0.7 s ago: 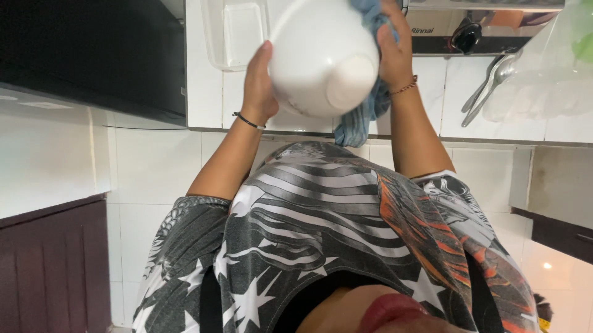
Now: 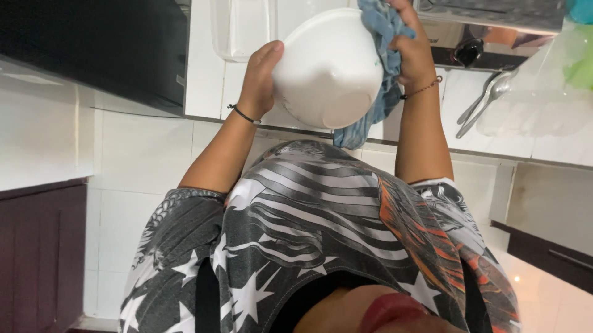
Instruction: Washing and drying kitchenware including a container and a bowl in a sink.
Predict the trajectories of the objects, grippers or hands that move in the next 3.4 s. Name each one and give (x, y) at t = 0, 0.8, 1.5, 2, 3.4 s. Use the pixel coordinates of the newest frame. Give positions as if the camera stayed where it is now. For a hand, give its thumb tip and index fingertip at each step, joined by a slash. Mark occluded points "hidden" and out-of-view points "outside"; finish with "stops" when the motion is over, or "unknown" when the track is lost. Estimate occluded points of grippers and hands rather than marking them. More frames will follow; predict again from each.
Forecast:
white bowl: (328, 68) (357, 39) (322, 60) (315, 51) (265, 41)
blue dish cloth: (382, 79) (397, 81) (364, 92) (339, 95) (321, 81)
clear rectangular plastic container: (245, 28) (261, 20) (260, 25) hidden hidden
left hand: (277, 45)/(291, 51) (272, 46)/(265, 14) (305, 39)/(301, 54) (285, 40)/(286, 54) (198, 43)/(214, 25)
right hand: (394, 44)/(387, 0) (424, 47)/(438, 1) (351, 34)/(358, 21) (345, 10)/(346, 3) (329, 43)/(331, 13)

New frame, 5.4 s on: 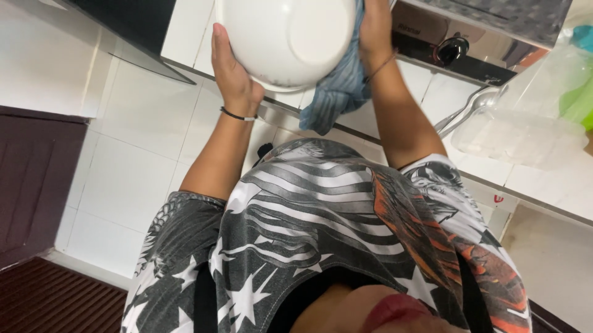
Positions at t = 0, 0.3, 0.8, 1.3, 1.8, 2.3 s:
white bowl: (287, 39) (276, 37) (289, 42) (225, 44) (269, 48) (284, 64)
blue dish cloth: hidden (339, 75) (332, 89) (328, 49) (328, 35) (364, 67)
left hand: (216, 30)/(237, 15) (228, 33)/(241, 13) (249, 33)/(268, 42) (156, 54)/(169, 31) (210, 52)/(227, 42) (207, 61)/(218, 82)

